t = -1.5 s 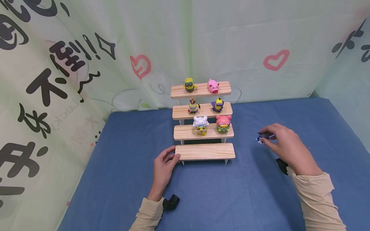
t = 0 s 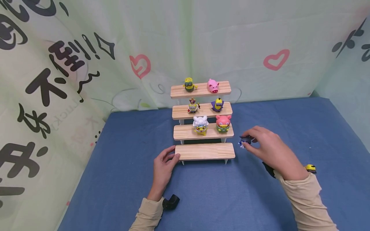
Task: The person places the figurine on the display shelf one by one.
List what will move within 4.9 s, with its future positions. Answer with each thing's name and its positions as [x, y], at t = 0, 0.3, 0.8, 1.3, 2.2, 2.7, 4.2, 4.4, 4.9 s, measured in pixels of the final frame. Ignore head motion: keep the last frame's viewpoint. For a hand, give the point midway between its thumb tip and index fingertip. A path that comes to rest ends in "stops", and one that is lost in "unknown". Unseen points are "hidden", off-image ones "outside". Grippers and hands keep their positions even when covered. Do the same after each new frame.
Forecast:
dark blue and white figurine: [246, 141] [240, 143] [232, 146] [224, 147] [208, 148] [205, 148] stops
right hand: [246, 141] [241, 143] [233, 146] [225, 147] [210, 148] [207, 149] [213, 145] [218, 144] [231, 144]

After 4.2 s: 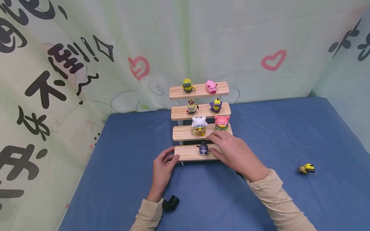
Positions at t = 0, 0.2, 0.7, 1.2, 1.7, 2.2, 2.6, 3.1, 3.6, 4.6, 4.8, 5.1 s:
right hand: [212, 145] [217, 144] [230, 144] [241, 145] [255, 147] [268, 149] [276, 151] [284, 156] [296, 161] [299, 165] stops

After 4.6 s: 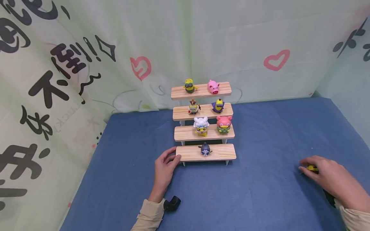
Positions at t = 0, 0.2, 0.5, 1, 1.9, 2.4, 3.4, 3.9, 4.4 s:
yellow and brown minion figurine: [312, 169] [311, 169] [311, 167] [305, 160] [287, 153] [270, 149] [242, 147] [231, 148] [225, 147]
right hand: [302, 166] [303, 168] [303, 167] [296, 161] [279, 153] [264, 149] [238, 146] [229, 147] [223, 147]

